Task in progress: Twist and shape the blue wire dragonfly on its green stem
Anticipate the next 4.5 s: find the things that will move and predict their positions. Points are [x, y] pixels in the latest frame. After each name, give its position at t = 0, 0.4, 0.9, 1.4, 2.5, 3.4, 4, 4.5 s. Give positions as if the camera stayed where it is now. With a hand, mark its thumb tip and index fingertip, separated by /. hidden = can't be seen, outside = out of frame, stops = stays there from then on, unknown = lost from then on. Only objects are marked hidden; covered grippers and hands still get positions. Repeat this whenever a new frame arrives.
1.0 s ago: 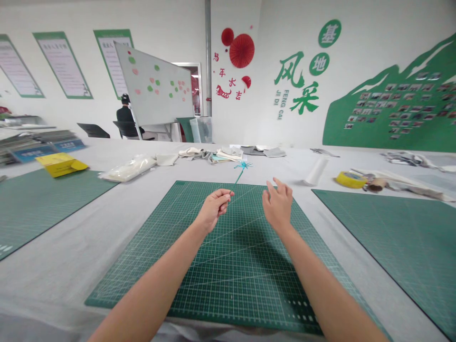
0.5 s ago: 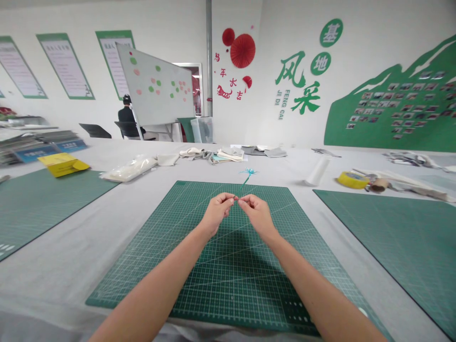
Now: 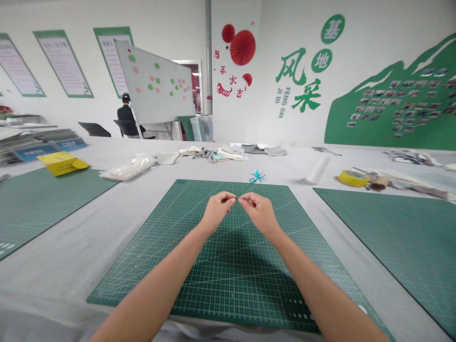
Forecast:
blue wire dragonfly on green stem: [255, 179] [258, 193] [264, 223] [275, 236] [247, 179] [253, 210] [275, 234] [262, 184]
left hand: [235, 200]/[237, 200] [231, 201]/[233, 203] [236, 205]/[239, 209] [242, 213]/[245, 217] [222, 192]/[223, 192] [236, 205]/[240, 207] [240, 214]/[243, 217] [231, 194]/[232, 195]
right hand: [241, 201]/[240, 203] [244, 202]/[241, 203] [253, 196]/[250, 197] [255, 195]/[253, 197] [235, 212]/[231, 217] [255, 194]/[249, 195] [256, 196]/[254, 197] [242, 204]/[240, 207]

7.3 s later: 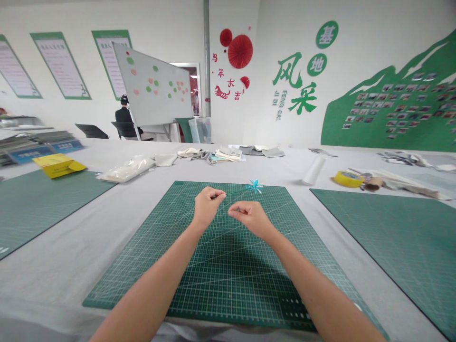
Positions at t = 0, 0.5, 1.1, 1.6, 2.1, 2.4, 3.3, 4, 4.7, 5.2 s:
blue wire dragonfly on green stem: [252, 186] [248, 208] [274, 227] [264, 192] [253, 184] [255, 191] [274, 232] [254, 182] [258, 193] [265, 227]
left hand: [224, 195]/[225, 196] [233, 204]/[236, 206] [239, 211]/[242, 214] [230, 198]/[232, 198] [224, 194]/[226, 194] [226, 197]/[228, 198] [240, 213]/[243, 216] [226, 194]/[227, 194] [228, 199]/[231, 199] [238, 211]/[242, 215]
right hand: [231, 213]/[230, 217] [245, 198]/[242, 202] [251, 198]/[250, 201] [241, 205]/[240, 206] [231, 212]/[230, 217] [232, 212]/[230, 217] [250, 198]/[250, 201] [233, 210]/[233, 214] [236, 206]/[235, 210] [250, 198]/[249, 201]

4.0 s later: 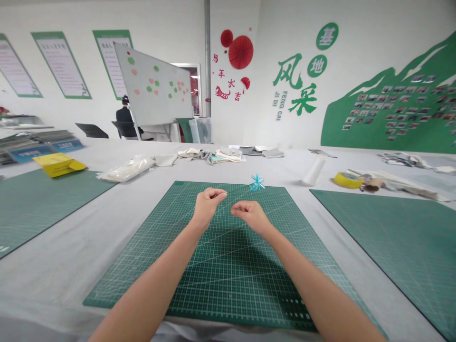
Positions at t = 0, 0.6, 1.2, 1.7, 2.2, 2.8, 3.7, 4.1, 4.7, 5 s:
blue wire dragonfly on green stem: [254, 182] [258, 193] [265, 227] [274, 211] [259, 190] [257, 193] [275, 215] [257, 188] [256, 195] [255, 223]
left hand: [226, 194]/[227, 194] [228, 199]/[231, 200] [238, 211]/[241, 215] [236, 205]/[238, 208] [226, 196]/[228, 196] [226, 197]/[229, 199] [236, 205]/[238, 206] [226, 196]/[227, 195] [226, 199]/[229, 200] [233, 207]/[237, 210]
right hand: [232, 210]/[233, 214] [236, 207]/[235, 210] [249, 198]/[248, 201] [243, 204]/[244, 206] [233, 210]/[234, 213] [235, 207]/[234, 210] [243, 205]/[243, 207] [234, 210]/[234, 213] [236, 206]/[233, 209] [244, 200]/[240, 202]

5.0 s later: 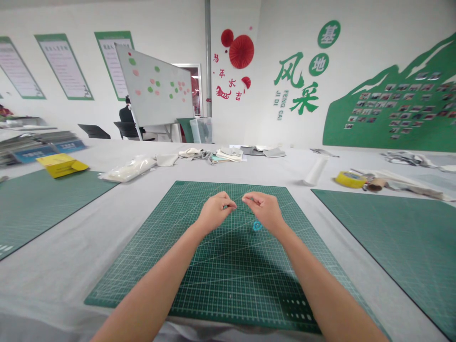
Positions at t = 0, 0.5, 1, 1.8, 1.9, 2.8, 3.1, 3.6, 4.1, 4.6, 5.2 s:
blue wire dragonfly on green stem: [256, 223] [277, 222] [259, 189] [246, 207] [256, 222] [260, 190] [255, 190] [244, 210] [276, 243] [261, 191] [258, 192]
left hand: [234, 207]/[238, 210] [239, 209]/[241, 211] [228, 197]/[229, 197] [231, 204]/[236, 205] [234, 207]/[239, 210] [230, 197]/[230, 198] [226, 196]/[227, 197] [233, 206]/[237, 208] [241, 216]/[243, 218] [229, 197]/[230, 198] [227, 198]/[229, 198]
right hand: [245, 200]/[241, 202] [246, 203]/[246, 205] [234, 212]/[234, 215] [241, 202]/[238, 206] [243, 200]/[241, 203] [235, 212]/[236, 215] [233, 211]/[232, 216] [242, 201]/[238, 205] [247, 204]/[247, 206] [237, 210]/[237, 213] [233, 212]/[232, 216]

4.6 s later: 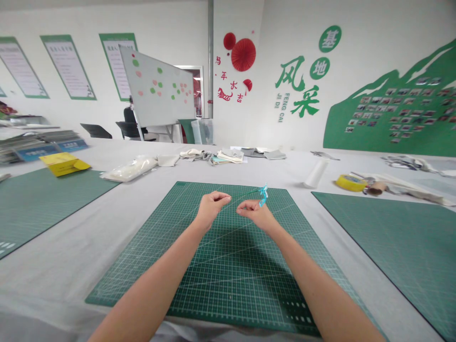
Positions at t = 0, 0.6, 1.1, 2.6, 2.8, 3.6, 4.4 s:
blue wire dragonfly on green stem: [261, 193] [259, 193] [238, 203] [262, 193] [259, 193] [244, 211] [273, 211]
left hand: [230, 198]/[231, 199] [228, 199]/[230, 199] [231, 203]/[235, 205] [230, 199]/[231, 199] [229, 199]/[230, 199] [234, 207]/[238, 210] [237, 205]/[237, 206]
right hand: [238, 211]/[238, 214] [234, 213]/[233, 218] [243, 204]/[239, 208] [236, 211]/[236, 215] [235, 212]/[234, 216] [245, 203]/[240, 205] [243, 207]/[244, 210]

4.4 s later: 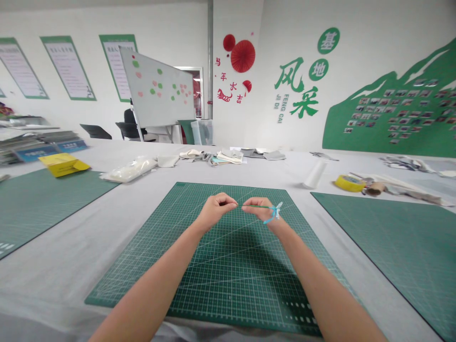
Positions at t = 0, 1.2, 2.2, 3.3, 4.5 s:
blue wire dragonfly on green stem: [272, 211] [256, 232] [260, 194] [271, 247] [262, 202]
left hand: [236, 205]/[237, 207] [235, 211]/[239, 215] [229, 200]/[229, 201] [240, 219]/[242, 222] [231, 205]/[233, 207]
right hand: [242, 208]/[244, 210] [243, 204]/[239, 207] [234, 213]/[235, 217] [244, 209]/[244, 212] [238, 208]/[233, 212]

